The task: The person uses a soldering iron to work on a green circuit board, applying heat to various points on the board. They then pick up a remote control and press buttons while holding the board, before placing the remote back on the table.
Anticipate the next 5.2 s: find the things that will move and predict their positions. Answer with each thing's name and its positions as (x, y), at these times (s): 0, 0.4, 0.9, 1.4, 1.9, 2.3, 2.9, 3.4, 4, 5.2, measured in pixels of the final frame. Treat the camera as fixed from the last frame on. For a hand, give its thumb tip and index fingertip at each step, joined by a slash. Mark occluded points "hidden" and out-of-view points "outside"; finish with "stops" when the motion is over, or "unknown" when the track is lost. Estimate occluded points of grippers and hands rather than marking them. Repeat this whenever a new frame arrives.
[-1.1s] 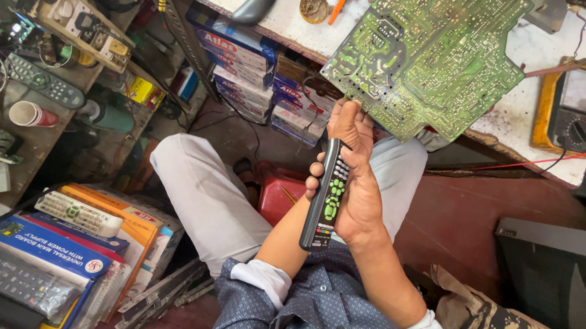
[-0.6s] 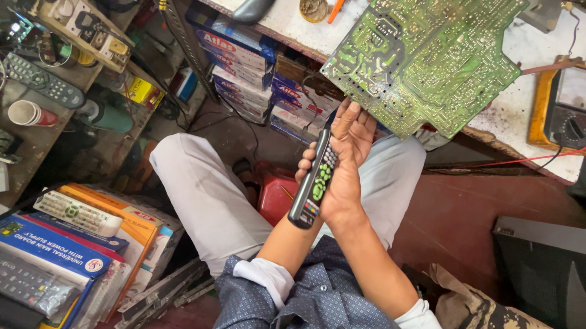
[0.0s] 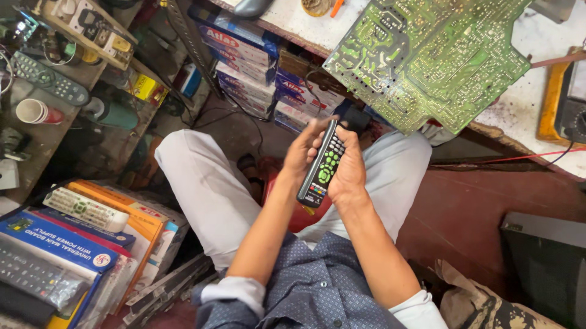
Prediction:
black remote control with green buttons: (323, 164) (316, 159) (310, 150) (310, 149) (318, 149) (312, 158) (315, 163) (317, 165) (309, 165) (314, 160)
left hand: (313, 120)/(340, 115) (310, 136)/(322, 126) (301, 123)/(316, 123) (302, 115)/(321, 121) (314, 112)/(330, 125) (307, 120)/(327, 134) (313, 123)/(330, 138) (323, 127)/(336, 144) (314, 129)/(327, 143) (317, 124)/(332, 136)
right hand: (340, 128)/(325, 134) (326, 135)/(322, 129) (356, 132)/(360, 132) (356, 104)/(358, 97) (357, 94)/(357, 91) (352, 99)/(353, 95) (349, 102)/(352, 93) (354, 100)/(357, 91) (350, 96)/(354, 93) (359, 109)/(353, 101)

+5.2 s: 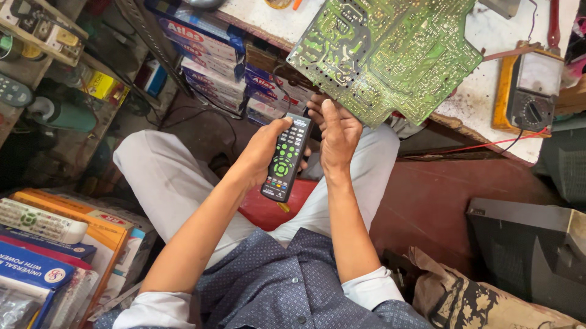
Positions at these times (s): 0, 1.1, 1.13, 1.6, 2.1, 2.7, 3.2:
black remote control with green buttons: (286, 158) (20, 101) outside hidden hidden hidden hidden
left hand: (287, 121)/(302, 133) (38, 93)/outside (18, 89)/outside unknown
right hand: (328, 104)/(323, 96) (310, 115)/(307, 107) (310, 115)/(307, 107) (311, 125)/(308, 119) (302, 143)/(300, 136) (380, 183)/(376, 177) (395, 177)/(392, 171)

